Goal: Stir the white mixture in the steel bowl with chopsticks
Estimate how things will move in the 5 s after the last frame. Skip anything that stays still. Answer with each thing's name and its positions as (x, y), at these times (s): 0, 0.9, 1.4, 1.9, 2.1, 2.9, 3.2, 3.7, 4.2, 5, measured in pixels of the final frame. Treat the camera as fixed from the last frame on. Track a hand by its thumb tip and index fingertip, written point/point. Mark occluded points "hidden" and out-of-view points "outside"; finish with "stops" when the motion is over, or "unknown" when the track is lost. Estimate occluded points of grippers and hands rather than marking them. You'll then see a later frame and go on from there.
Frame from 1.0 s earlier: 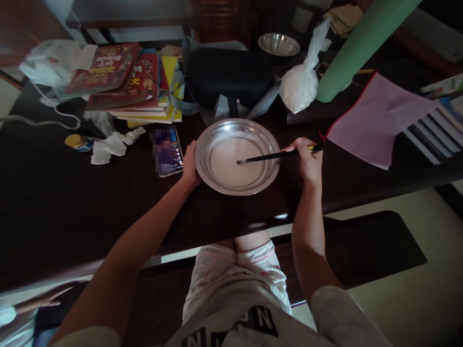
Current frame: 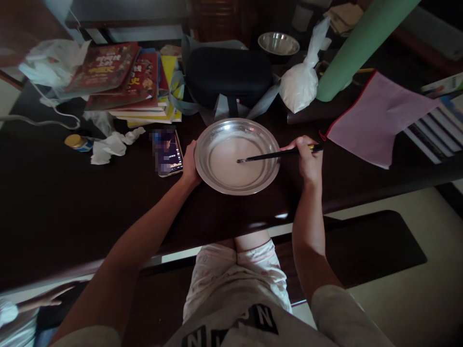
pair of black chopsticks: (280, 153) (271, 157) (277, 153) (275, 157) (279, 154) (272, 157) (274, 158) (273, 152) (274, 157) (276, 154)

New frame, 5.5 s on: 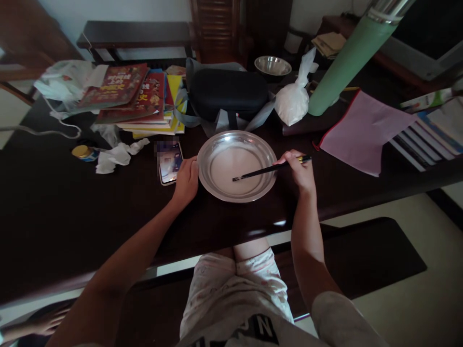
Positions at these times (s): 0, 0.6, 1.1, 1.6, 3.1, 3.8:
left hand: (196, 160)/(203, 161) (198, 159)/(203, 172) unknown

